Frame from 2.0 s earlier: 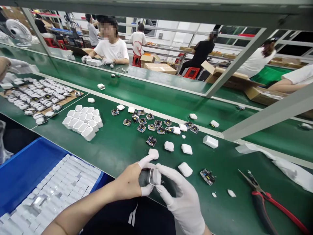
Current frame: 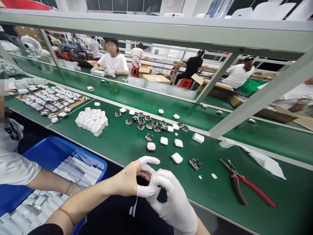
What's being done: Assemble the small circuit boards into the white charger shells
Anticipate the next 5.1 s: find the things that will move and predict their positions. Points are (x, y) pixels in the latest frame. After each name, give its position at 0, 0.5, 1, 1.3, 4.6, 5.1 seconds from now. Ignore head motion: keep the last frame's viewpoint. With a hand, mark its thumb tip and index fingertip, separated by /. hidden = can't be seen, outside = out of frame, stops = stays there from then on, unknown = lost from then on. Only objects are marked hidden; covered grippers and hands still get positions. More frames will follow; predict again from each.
white charger shell: (155, 186) (154, 204) (154, 199) (165, 174) hidden hidden
circuit board with white pad: (154, 176) (157, 201) hidden hidden hidden hidden
left hand: (153, 195)/(159, 165) (153, 215)/(158, 170) (154, 207)/(161, 169) (163, 168)/(166, 152) (152, 153)/(160, 144) unknown
right hand: (152, 187)/(153, 188) (150, 200)/(158, 195) (151, 194)/(152, 200) (160, 173)/(167, 167) unknown

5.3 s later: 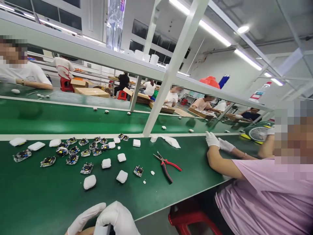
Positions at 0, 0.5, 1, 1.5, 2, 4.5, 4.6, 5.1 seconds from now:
white charger shell: hidden (87, 212) (78, 210) (76, 208) (80, 205) (47, 137) stops
white charger shell: outside outside outside outside outside outside outside (78, 200)
circuit board with white pad: hidden hidden hidden hidden hidden (106, 143) (98, 162) (82, 190)

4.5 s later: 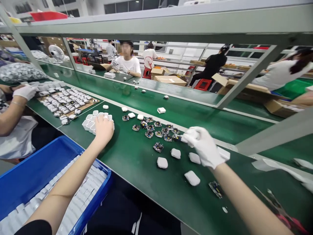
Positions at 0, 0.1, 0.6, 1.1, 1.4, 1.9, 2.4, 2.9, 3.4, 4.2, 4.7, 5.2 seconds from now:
white charger shell: (111, 124) (119, 129) (153, 171) (155, 169) (155, 169) (155, 169) (156, 172) (155, 179) (155, 179) (153, 180) (154, 180) (152, 178)
circuit board with white pad: (188, 138) (178, 152) (161, 167) (160, 197) (159, 198) (157, 217) (175, 196) (166, 183) (158, 178) (156, 178) stops
circuit board with white pad: hidden hidden (171, 177) hidden hidden hidden hidden (175, 193) (165, 183) hidden hidden hidden
left hand: (111, 124)/(112, 126) (119, 129)/(120, 131) (154, 178)/(159, 164) (167, 216)/(171, 192) (168, 212)/(172, 194) outside/(163, 208) (155, 179)/(166, 165) (153, 189)/(161, 170) (156, 191)/(161, 175) (157, 191)/(160, 177) (157, 190)/(158, 179) (155, 190)/(161, 174)
right hand: (182, 134)/(189, 131) (173, 145)/(176, 138) (179, 169)/(167, 161) (167, 197)/(163, 218) (164, 194)/(159, 207) (162, 207)/(146, 213) (166, 195)/(173, 182) (159, 185)/(165, 172) (155, 183)/(154, 166) (159, 182)/(155, 169) (161, 184)/(162, 167) (156, 184)/(153, 180)

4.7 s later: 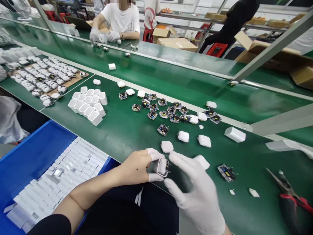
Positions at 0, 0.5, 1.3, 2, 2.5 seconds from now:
white charger shell: (158, 167) (158, 168) outside outside outside
left hand: (162, 178)/(164, 167) (160, 177)/(167, 160) outside/(166, 221) outside/(153, 215) (162, 172)/(165, 198)
right hand: (169, 175)/(171, 158) (162, 174)/(159, 171) (160, 220)/outside (165, 222)/(165, 234) (166, 215)/(169, 182)

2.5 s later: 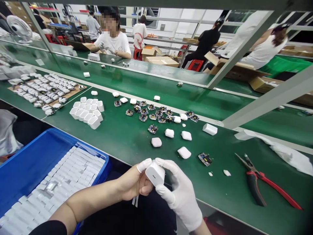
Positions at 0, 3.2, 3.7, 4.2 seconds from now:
white charger shell: (155, 174) (167, 68) stops
circuit board with white pad: hidden (173, 140) (175, 141) (174, 152)
right hand: (155, 184)/(157, 162) (184, 144)/(169, 145) (182, 145)/(170, 147) (180, 148)/(170, 141)

